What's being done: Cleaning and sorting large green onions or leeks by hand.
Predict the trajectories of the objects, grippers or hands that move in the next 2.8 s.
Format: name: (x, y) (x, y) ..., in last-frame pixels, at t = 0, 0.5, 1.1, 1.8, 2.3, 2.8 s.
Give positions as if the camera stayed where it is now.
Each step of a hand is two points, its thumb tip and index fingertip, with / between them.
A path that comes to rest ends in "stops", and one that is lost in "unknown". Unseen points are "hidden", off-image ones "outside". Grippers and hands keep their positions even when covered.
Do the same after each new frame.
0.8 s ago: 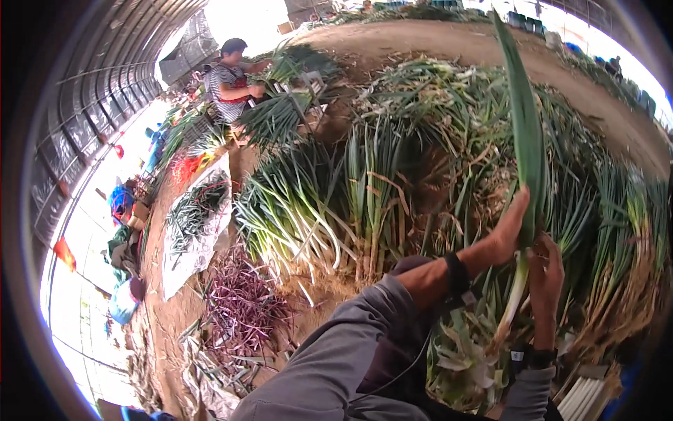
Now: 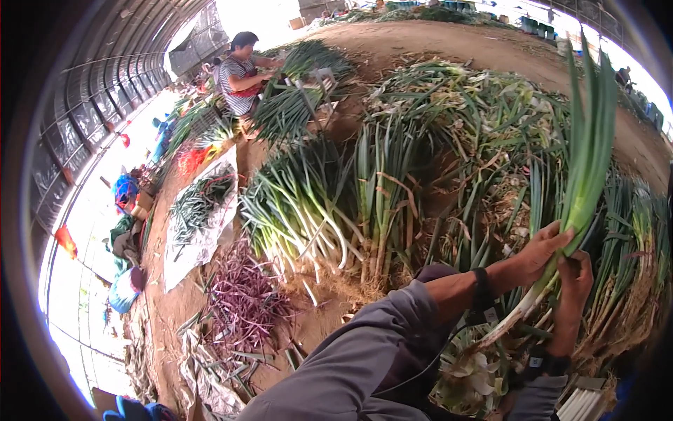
large green onion with white stalk: (570, 237) (544, 201) (536, 214) (531, 219) (532, 223) (504, 201)
left hand: (572, 230)/(577, 230) (551, 195)/(550, 187) (533, 186)/(543, 185) (546, 201)/(546, 206) (542, 191)/(541, 193) (514, 181)/(520, 183)
right hand: (564, 259)/(567, 258) (556, 296)/(558, 295) (522, 278)/(530, 270) (525, 281)/(527, 276) (534, 308)/(533, 302) (488, 352)/(493, 348)

